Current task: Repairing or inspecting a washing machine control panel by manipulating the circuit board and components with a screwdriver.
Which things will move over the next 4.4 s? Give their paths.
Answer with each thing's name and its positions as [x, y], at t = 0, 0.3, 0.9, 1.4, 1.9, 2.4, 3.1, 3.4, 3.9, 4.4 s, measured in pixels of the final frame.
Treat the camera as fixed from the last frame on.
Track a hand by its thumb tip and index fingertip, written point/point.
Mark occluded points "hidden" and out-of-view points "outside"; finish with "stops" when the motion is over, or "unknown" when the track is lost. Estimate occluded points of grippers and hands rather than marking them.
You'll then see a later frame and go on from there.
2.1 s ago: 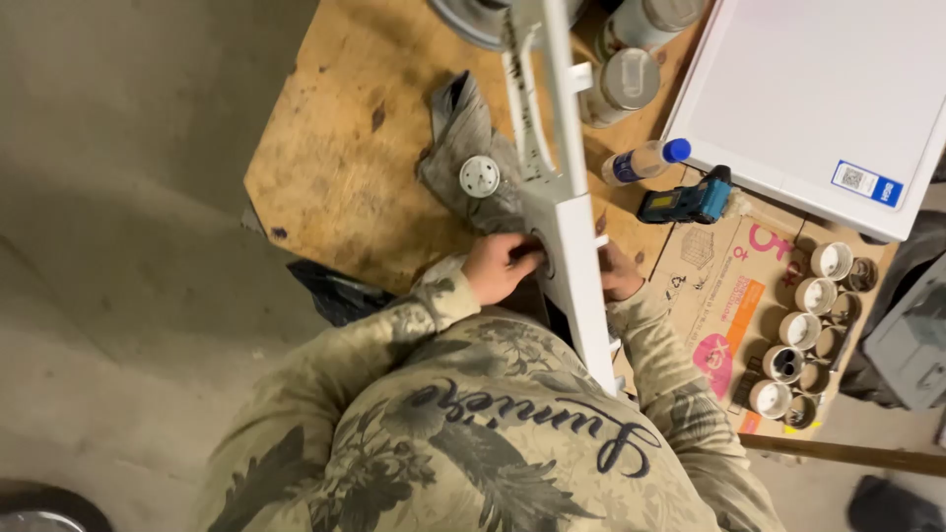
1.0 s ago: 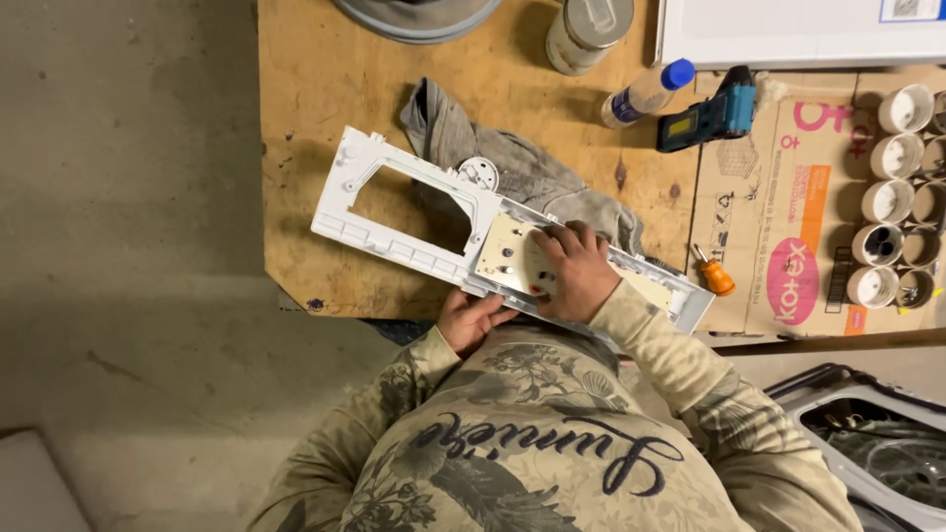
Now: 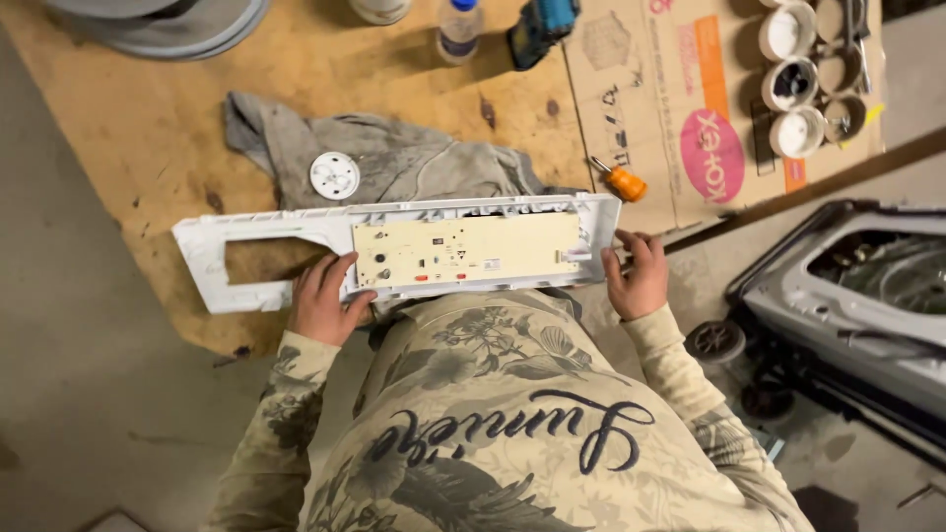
left hand: [372, 295]/[352, 254] [369, 290]/[340, 237] [369, 299]/[356, 217] [359, 300]/[361, 223] [364, 297]/[359, 224] [372, 298]/[362, 221] [366, 295]/[357, 227] [367, 293]/[358, 224] stops
right hand: [608, 252]/[620, 234] [567, 261]/[587, 236] [580, 244]/[585, 233] [585, 265]/[596, 242] [568, 268]/[577, 253] [569, 268]/[584, 254] [577, 264]/[587, 249] [576, 263]/[587, 232] [575, 268]/[585, 222] [576, 270]/[586, 218]

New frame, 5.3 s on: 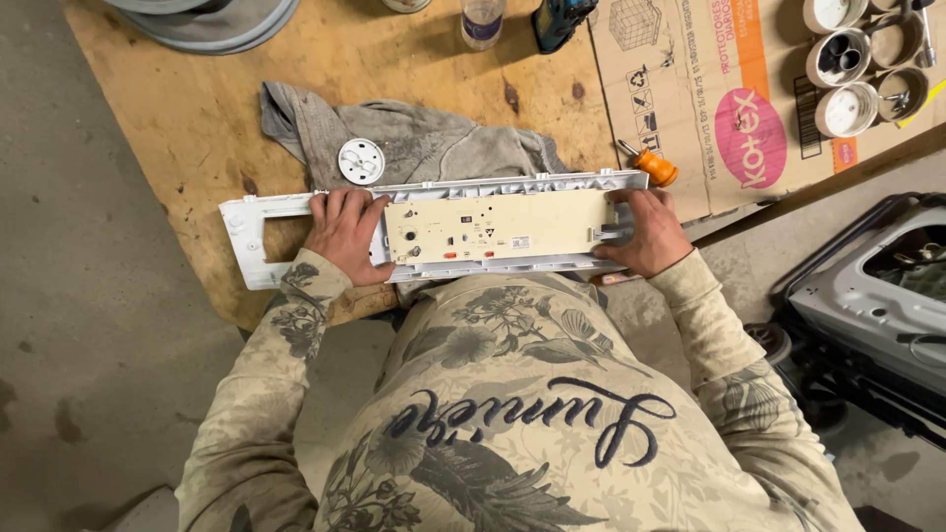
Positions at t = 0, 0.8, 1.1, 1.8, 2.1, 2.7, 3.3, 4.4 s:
right hand: [600, 255]/[614, 199] [601, 246]/[615, 194] [630, 214]/[641, 186] [611, 250]/[616, 215] [610, 244]/[610, 219] [619, 244]/[620, 218] [493, 256]/[487, 167] [570, 178]/[576, 147]

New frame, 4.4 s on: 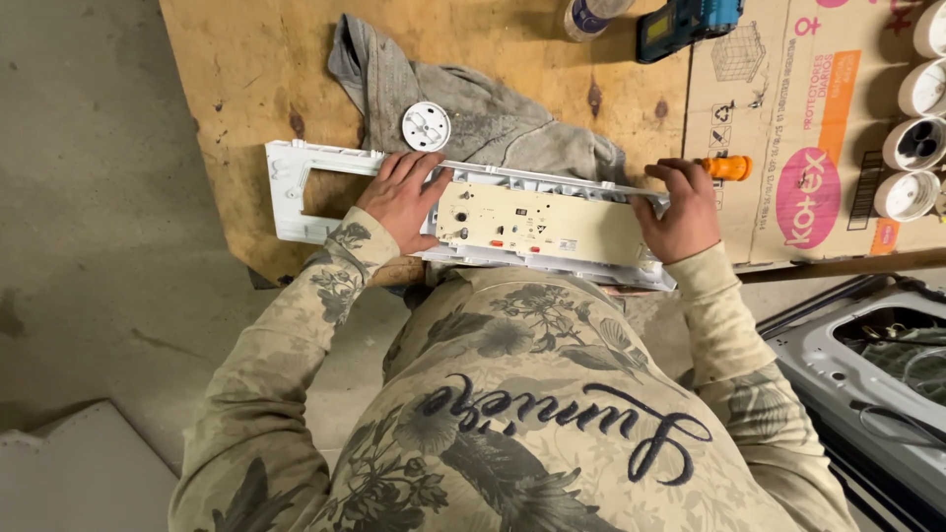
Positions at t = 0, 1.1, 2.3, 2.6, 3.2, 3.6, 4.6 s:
left hand: [431, 241]/[448, 171] [491, 192]/[483, 157] [423, 142]/[429, 119] [496, 135]/[521, 123] [572, 202]/[575, 170] [573, 199]/[566, 182] [421, 258]/[426, 256]
right hand: [636, 199]/[652, 170] [527, 197]/[536, 162] [718, 223]/[730, 202] [682, 208]/[692, 185] [624, 205]/[646, 178] [628, 204]/[649, 175] [659, 207]/[676, 188]

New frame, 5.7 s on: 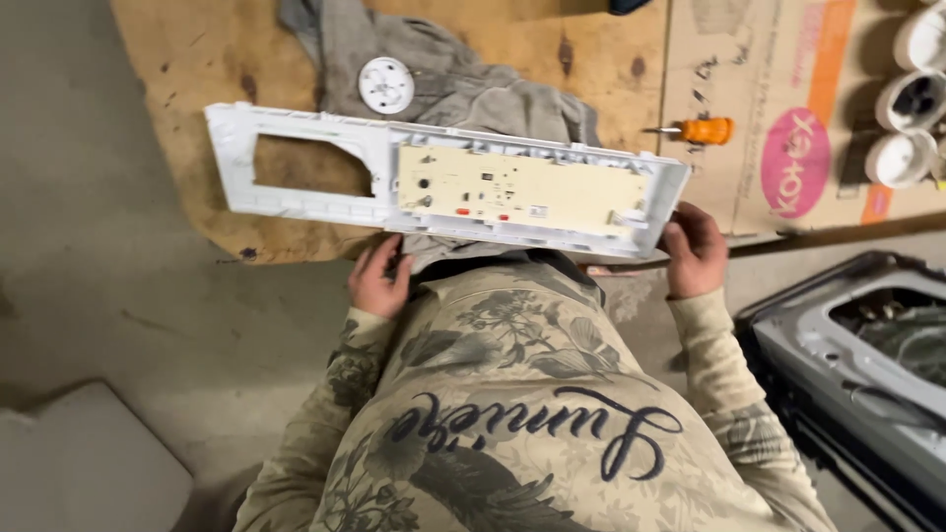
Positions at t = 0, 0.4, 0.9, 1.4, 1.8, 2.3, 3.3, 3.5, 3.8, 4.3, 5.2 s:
white control panel with circuit board: [448, 183] [446, 184] [446, 184] [446, 184] [446, 184] [446, 184] [446, 184] [446, 184] [446, 184] [446, 184] [428, 179]
orange-handled stubby screwdriver: [702, 132] [692, 130] [696, 126] [738, 233] [706, 242] [715, 219] [730, 246] [701, 274] [678, 290] [670, 305] [677, 233]
left hand: [408, 257]/[395, 235] [397, 257]/[404, 239] [369, 106]/[361, 72] [370, 105]/[369, 58] [371, 102]/[364, 48] [358, 107]/[329, 28] [699, 111]/[704, 111] [627, 231]/[638, 227] [607, 243]/[612, 240] [606, 257]/[611, 255] [613, 180]/[641, 129]
right hand: [672, 227]/[677, 208] [708, 154]/[712, 115] [698, 147]/[717, 104] [734, 241]/[753, 234] [696, 247]/[711, 235] [700, 223]/[720, 211] [717, 252]/[739, 231] [687, 283]/[706, 254] [661, 304]/[685, 270] [651, 315]/[675, 287] [662, 243]/[679, 218]

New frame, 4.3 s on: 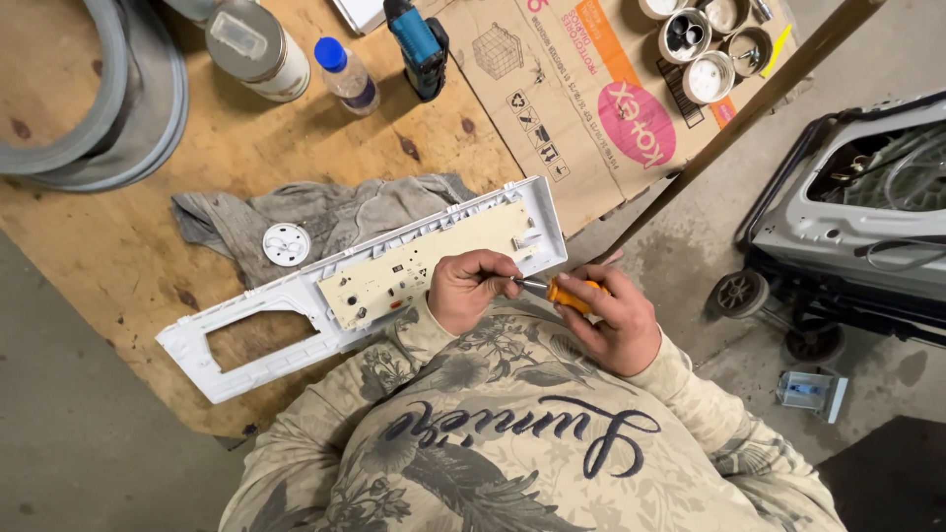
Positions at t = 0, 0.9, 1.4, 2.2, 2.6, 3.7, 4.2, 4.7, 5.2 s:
orange-handled stubby screwdriver: [566, 294] [555, 230] [538, 220] [528, 219] [529, 215] [539, 218] [550, 219] [555, 220] [547, 222]
left hand: [510, 279]/[512, 276] [495, 212]/[490, 164] [505, 202]/[499, 196] [497, 197]/[504, 197] [497, 198]/[506, 197] [500, 194]/[506, 197] stops
right hand: [563, 309]/[560, 279] [551, 242]/[550, 217] [537, 234]/[532, 210] [531, 235]/[534, 198] [531, 228]/[535, 195] [539, 233]/[545, 204] [550, 207]/[562, 208] [562, 203]/[567, 206] [549, 217]/[557, 215]

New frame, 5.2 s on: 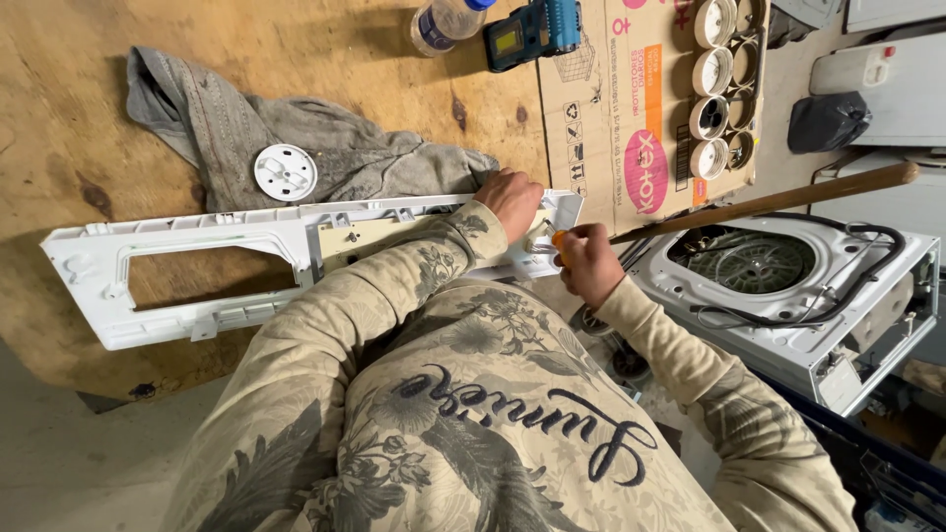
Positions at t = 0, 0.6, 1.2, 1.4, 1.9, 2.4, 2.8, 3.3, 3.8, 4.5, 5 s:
orange-handled stubby screwdriver: [560, 239] [567, 241] [648, 127] [616, 89] [659, 85] [440, 314] [385, 376] [381, 363] [375, 348] [366, 310] [368, 315]
left hand: [529, 197]/[528, 202] [531, 198]/[529, 203] [494, 191]/[499, 161] [369, 279]/[361, 264] [350, 336]/[352, 316] [398, 345]/[392, 333] [335, 347]/[345, 340] [331, 350]/[338, 339] [338, 330]/[334, 317] [323, 299]/[322, 285] [325, 305]/[324, 292]
right hand: [568, 237]/[569, 236] [555, 251]/[576, 231] [622, 147]/[631, 120] [598, 90]/[612, 85] [623, 89]/[640, 80] [414, 347]/[430, 333] [393, 399]/[373, 357] [388, 387]/[373, 342] [375, 372]/[385, 329] [366, 331]/[377, 288] [375, 336]/[371, 301]

